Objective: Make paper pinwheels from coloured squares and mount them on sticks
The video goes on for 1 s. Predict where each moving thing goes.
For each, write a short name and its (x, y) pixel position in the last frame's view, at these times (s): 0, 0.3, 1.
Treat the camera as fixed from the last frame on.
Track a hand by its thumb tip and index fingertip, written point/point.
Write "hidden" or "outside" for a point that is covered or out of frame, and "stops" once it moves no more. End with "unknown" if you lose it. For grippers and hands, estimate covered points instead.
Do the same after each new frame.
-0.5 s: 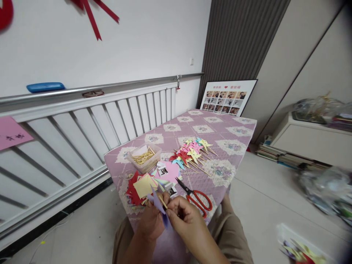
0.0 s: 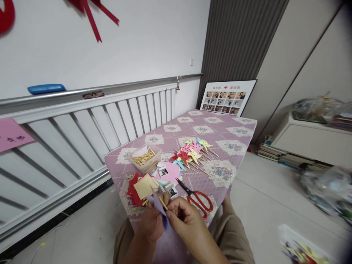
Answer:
purple paper pinwheel: (159, 205) (159, 206) (166, 207)
left hand: (162, 204)/(159, 210) (162, 204)/(160, 210) (164, 201)/(163, 202)

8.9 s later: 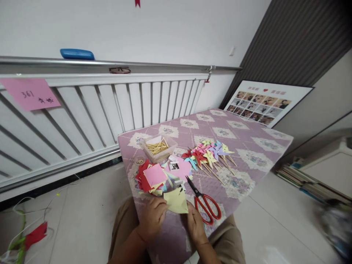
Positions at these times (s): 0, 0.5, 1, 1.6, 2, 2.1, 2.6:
yellow paper square: (176, 201) (175, 210) (178, 206) (177, 205) (182, 197) (181, 198) (174, 199)
left hand: (163, 207)/(169, 207) (163, 214)/(169, 211) (174, 206)/(176, 202) (175, 202)/(176, 201) (179, 210)/(178, 205) (179, 210)/(178, 203) (175, 202)/(174, 199)

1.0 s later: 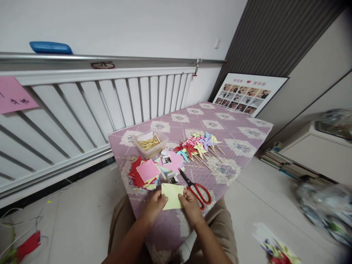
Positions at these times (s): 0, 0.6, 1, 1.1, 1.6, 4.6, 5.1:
yellow paper square: (172, 197) (171, 196) (175, 188) (175, 189) (168, 191) stops
red-handled scissors: (193, 186) (193, 186) (193, 186) (193, 186) (193, 186) hidden (182, 228)

